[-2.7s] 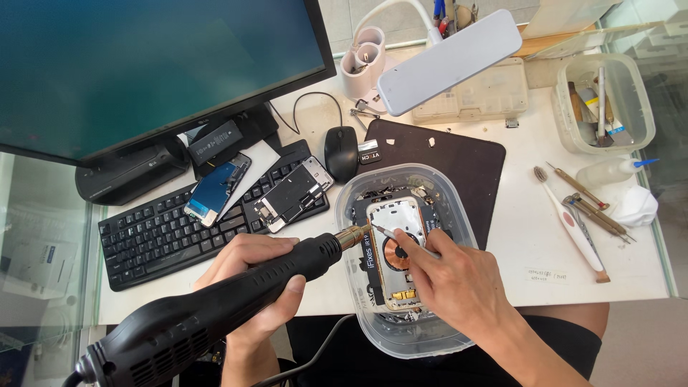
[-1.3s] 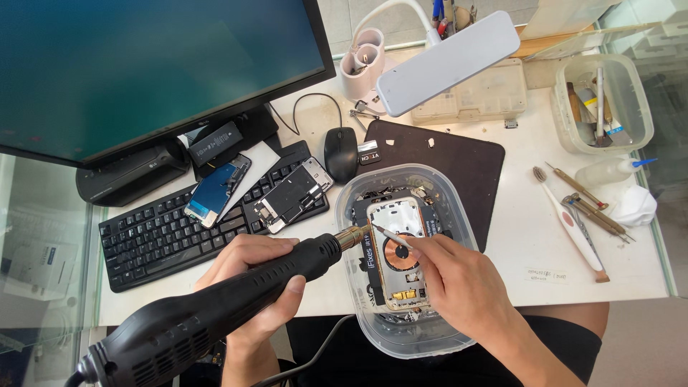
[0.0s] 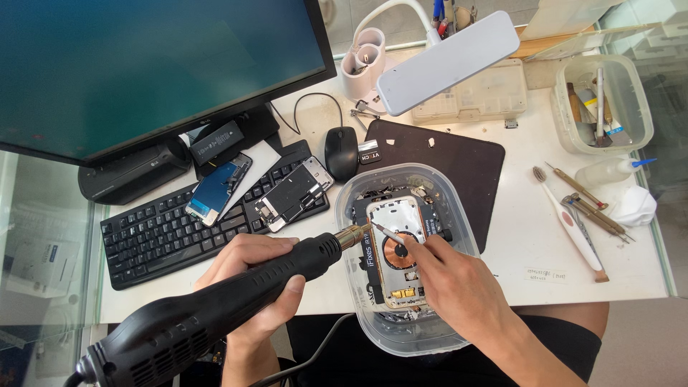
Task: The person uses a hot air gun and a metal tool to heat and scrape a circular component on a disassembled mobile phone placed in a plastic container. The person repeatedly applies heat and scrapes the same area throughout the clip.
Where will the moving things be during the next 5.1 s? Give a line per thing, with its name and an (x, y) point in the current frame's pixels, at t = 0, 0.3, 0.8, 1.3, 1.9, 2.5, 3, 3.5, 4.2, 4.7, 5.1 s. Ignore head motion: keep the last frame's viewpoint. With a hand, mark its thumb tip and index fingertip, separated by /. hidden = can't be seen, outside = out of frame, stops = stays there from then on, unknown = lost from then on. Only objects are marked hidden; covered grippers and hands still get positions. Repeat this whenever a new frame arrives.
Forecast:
right hand: (419, 268)/(407, 237) (418, 257)/(409, 241) (420, 268)/(409, 238) (421, 261)/(411, 239) (419, 260)/(410, 242) (416, 263)/(407, 239) (418, 256)/(409, 235) (410, 257)/(404, 236) (403, 263)/(401, 240) (404, 258)/(399, 235) (404, 257)/(396, 230)

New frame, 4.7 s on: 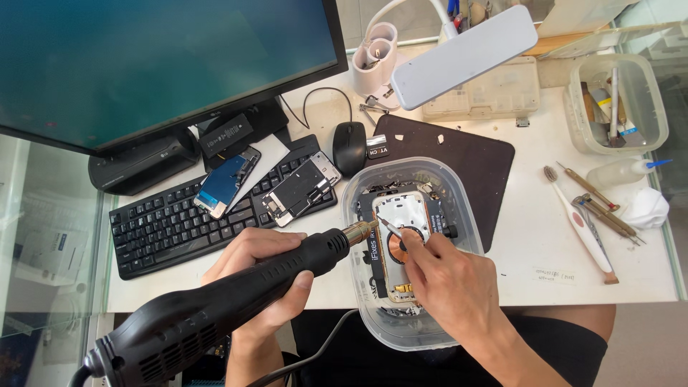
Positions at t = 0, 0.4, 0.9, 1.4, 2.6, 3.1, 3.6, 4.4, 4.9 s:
black hot air gun: (228, 300) (225, 297) (230, 292) (231, 285) (228, 288) stops

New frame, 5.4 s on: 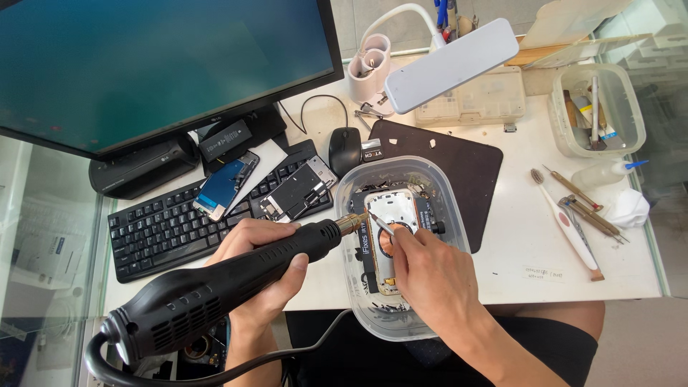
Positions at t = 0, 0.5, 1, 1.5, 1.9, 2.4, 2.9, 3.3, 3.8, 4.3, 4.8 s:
black hot air gun: (229, 279) (230, 279) (230, 282) (235, 276) (238, 273) (246, 265) (244, 252) (250, 247) stops
thin metal scraping tool: (390, 231) (390, 229) (414, 218) (407, 219) (409, 219) (405, 220) (406, 222) (406, 223) (409, 224) (404, 223) (402, 223)
left hand: (306, 252)/(286, 232) (305, 250)/(286, 234) (306, 255)/(288, 236) (311, 252)/(292, 232) (312, 252)/(295, 231) (313, 243)/(296, 230) (308, 228)/(296, 216) (315, 226)/(301, 213) stops
right hand: (399, 246)/(401, 234) (398, 245)/(396, 227) (424, 232)/(424, 216) (415, 234)/(417, 219) (415, 239)/(418, 219) (411, 250)/(415, 217) (426, 258)/(414, 217) (431, 256)/(413, 216) (423, 255)/(426, 221) (409, 247)/(413, 235) (408, 253)/(413, 228)

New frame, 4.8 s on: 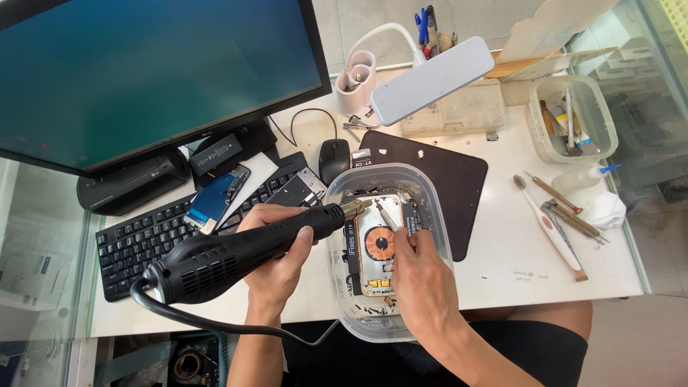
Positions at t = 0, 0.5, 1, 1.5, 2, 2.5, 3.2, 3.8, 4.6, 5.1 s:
black hot air gun: (252, 247) (249, 249) (249, 249) (248, 250) (249, 250) (249, 251) (248, 253) (248, 253) (243, 257) (236, 260)
left hand: (311, 226)/(298, 214) (308, 226)/(297, 216) (309, 227)/(297, 215) (308, 227)/(296, 217) (309, 228)/(297, 217) (309, 228)/(297, 217) (308, 230)/(295, 218) (308, 230)/(295, 217) (303, 232)/(286, 221) (294, 234)/(276, 221)
right hand: (400, 255)/(404, 231) (401, 259)/(405, 227) (403, 261)/(399, 227) (408, 256)/(410, 228) (407, 258)/(406, 226) (408, 253)/(407, 221) (406, 242)/(407, 218) (404, 241)/(407, 226) (403, 235)/(405, 216) (406, 235)/(406, 216)

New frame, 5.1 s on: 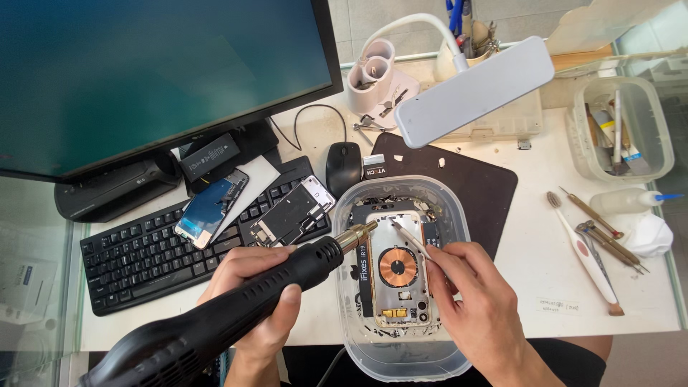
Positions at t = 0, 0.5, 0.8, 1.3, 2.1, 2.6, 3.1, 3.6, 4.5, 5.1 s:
black hot air gun: (228, 314) (231, 311) (233, 316) (235, 338) (237, 342) (233, 341) (228, 354) (221, 346) (238, 330) (233, 330)
thin metal scraping tool: (417, 245) (415, 253) (472, 304) (522, 323) (550, 350) (537, 357) (511, 342) (498, 325) (546, 341) (432, 280)
left hand: (298, 278)/(277, 258) (291, 280)/(268, 259) (291, 287)/(266, 265) (295, 304)/(268, 276) (314, 296)/(289, 273) (308, 295)/(285, 275) (318, 307)/(294, 289) (303, 304)/(287, 286) (321, 297)/(300, 279) (318, 291)/(298, 266)
right hand: (429, 270)/(431, 248) (438, 273)/(436, 255) (482, 311)/(472, 293) (540, 331)/(504, 302) (551, 330)/(532, 329) (550, 340)/(526, 345) (514, 332)/(496, 329) (480, 334)/(474, 311) (540, 352)/(538, 318) (442, 297)/(441, 276)

